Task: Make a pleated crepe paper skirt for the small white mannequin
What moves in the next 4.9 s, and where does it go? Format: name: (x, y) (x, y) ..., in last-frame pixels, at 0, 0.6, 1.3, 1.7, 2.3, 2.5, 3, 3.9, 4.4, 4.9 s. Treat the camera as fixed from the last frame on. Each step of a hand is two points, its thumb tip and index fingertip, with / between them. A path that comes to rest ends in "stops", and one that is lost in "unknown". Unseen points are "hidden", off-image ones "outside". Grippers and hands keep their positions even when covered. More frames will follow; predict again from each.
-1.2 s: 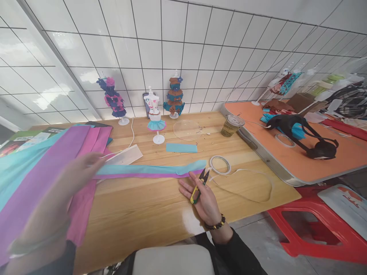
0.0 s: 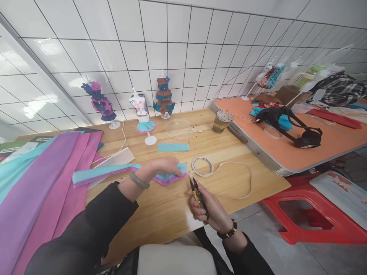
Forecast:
long blue and purple crepe paper strip: (135, 167) (134, 166) (132, 166) (132, 166) (136, 168) (138, 168) (137, 170) (121, 164) (126, 165) (133, 165)
black and yellow thread snips: (198, 196) (190, 188) (188, 185) (187, 185) (186, 189) (200, 180) (210, 166) (194, 154) (196, 159) (213, 193)
long white tape backing strip: (251, 180) (251, 180) (251, 180) (251, 180) (251, 180) (251, 180) (244, 172) (214, 189) (213, 188) (234, 181)
right hand: (197, 185)/(189, 193) (189, 177)/(183, 183) (187, 176)/(183, 182) (186, 177)/(184, 184) (188, 182)/(181, 189) (195, 184)/(195, 180) (211, 169)/(212, 166) (200, 156)/(203, 155) (204, 161)/(204, 159) (214, 194)/(214, 198)

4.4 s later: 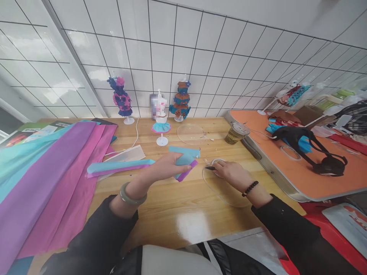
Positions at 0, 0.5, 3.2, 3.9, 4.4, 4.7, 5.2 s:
long blue and purple crepe paper strip: (143, 163) (146, 164) (149, 165) (167, 181) (193, 177) (188, 180) (183, 193)
black and yellow thread snips: (212, 168) (229, 208) (225, 187) (225, 187) (225, 187) (225, 187) (233, 177)
long white tape backing strip: (229, 203) (255, 200) hidden hidden hidden hidden hidden
left hand: (193, 168)/(184, 175) (192, 175)/(195, 173) (121, 267)/(129, 255) (156, 176)/(155, 173) (135, 170)/(135, 168) (131, 167)/(132, 163) (133, 163)/(135, 157)
right hand: (215, 171)/(215, 169) (223, 208)/(222, 211) (191, 175)/(189, 164) (210, 189)/(202, 172) (238, 180)/(234, 168) (237, 199)/(223, 185) (236, 173)/(234, 172)

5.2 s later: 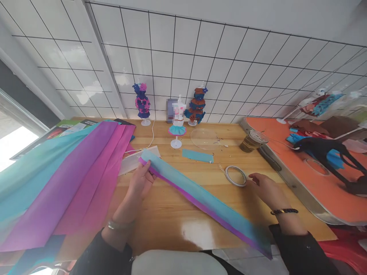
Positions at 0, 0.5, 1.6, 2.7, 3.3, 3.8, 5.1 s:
long blue and purple crepe paper strip: (198, 196) (183, 228) (174, 233) (177, 233) (180, 200) (194, 183) (203, 157)
black and yellow thread snips: (254, 184) (257, 180) (205, 181) (218, 179) (223, 185) stops
left hand: (152, 161)/(154, 156) (174, 160)/(173, 161) (202, 183)/(203, 190) (187, 168)/(187, 168) (157, 153)/(156, 150) (146, 156)/(144, 153) (185, 193)/(185, 190)
right hand: (253, 182)/(250, 181) (261, 181)/(256, 181) (207, 181)/(202, 188) (216, 180)/(217, 179) (187, 238)/(185, 232) (220, 200)/(218, 210) (221, 130)/(217, 130)

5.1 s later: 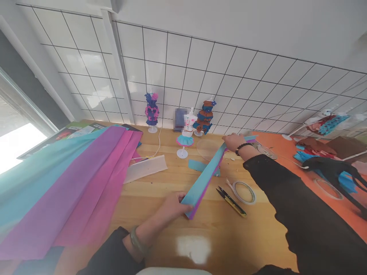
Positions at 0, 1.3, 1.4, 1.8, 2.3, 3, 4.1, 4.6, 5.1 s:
long blue and purple crepe paper strip: (211, 170) (198, 185) (199, 184) (199, 176) (204, 169) (203, 173) (204, 176) (207, 174) (206, 170)
black and yellow thread snips: (232, 202) (224, 196) (224, 195) (237, 205) (252, 211) hidden (248, 219) (251, 220) (240, 225)
left hand: (193, 208)/(193, 205) (209, 233)/(212, 225) (212, 231)/(214, 221) (223, 212)/(220, 196) (226, 190)/(221, 177) (229, 196)/(225, 186) (225, 187)/(223, 189) (236, 209)/(229, 203) (231, 199)/(227, 187)
right hand: (228, 142)/(224, 143) (231, 204)/(227, 200) (234, 207)/(227, 200) (238, 204)/(234, 199) (235, 205)/(228, 205) unknown

